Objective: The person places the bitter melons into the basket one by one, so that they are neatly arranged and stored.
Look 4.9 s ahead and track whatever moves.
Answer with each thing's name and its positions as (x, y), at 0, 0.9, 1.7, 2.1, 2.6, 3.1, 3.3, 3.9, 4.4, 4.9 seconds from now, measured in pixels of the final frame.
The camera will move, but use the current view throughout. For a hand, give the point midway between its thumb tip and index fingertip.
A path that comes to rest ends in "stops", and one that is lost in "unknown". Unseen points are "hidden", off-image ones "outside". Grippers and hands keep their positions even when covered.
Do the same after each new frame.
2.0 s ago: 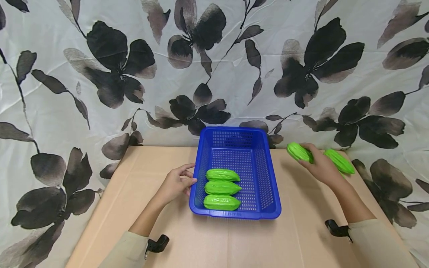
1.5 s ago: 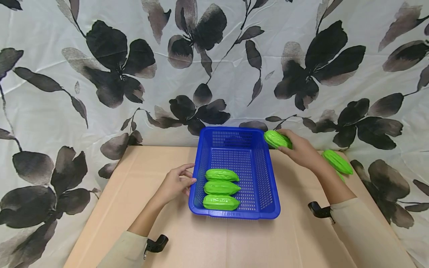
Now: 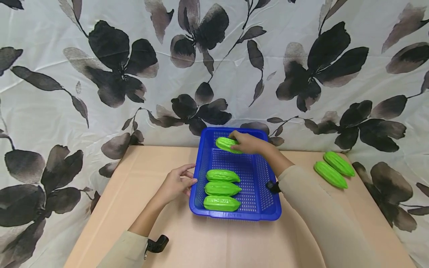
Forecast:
green toy bitter melon: (229, 145) (223, 160) stops
right hand: (228, 142) (220, 158) (220, 160) (219, 162) (218, 162) (218, 161) (218, 162) (218, 163) (223, 156) (240, 147)

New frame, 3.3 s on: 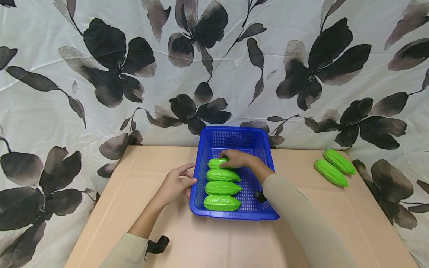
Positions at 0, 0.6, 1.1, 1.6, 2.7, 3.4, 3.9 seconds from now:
right hand: (218, 164) (217, 164) (222, 158) (240, 148) (314, 151) (326, 166) (325, 169)

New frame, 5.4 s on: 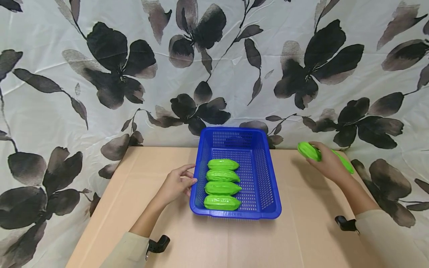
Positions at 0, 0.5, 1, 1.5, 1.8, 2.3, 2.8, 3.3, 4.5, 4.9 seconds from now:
green toy bitter melon: (310, 152) (289, 138) (262, 127) (242, 133) (232, 139) (225, 148) (223, 152) stops
right hand: (309, 151) (288, 137) (261, 125) (240, 132) (231, 139) (225, 148) (223, 151) stops

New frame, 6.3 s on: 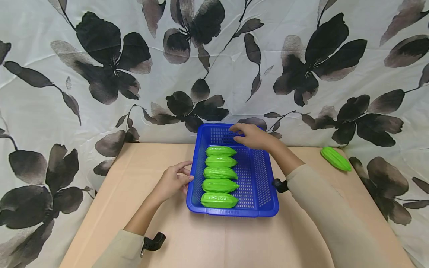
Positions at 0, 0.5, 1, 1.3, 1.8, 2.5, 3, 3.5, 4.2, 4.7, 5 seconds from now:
green toy bitter melon: (336, 159) (336, 159) (336, 159) (336, 159) (333, 158) (330, 156) (328, 156) (324, 153) (309, 147) (287, 142) (271, 140)
right hand: (231, 134) (263, 135) (301, 141) (329, 141) (343, 151) (338, 156) (336, 154) (329, 151) (314, 141) (290, 134) (274, 131)

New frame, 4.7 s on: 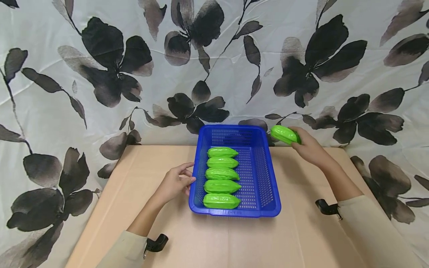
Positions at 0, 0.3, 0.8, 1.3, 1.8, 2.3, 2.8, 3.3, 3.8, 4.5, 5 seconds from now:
green toy bitter melon: (286, 135) (269, 132) (246, 130) (230, 133) (225, 137) (222, 138) stops
right hand: (291, 134) (275, 131) (250, 130) (233, 133) (227, 136) (225, 138) (224, 139) (225, 139) (226, 140) (234, 131) (257, 137)

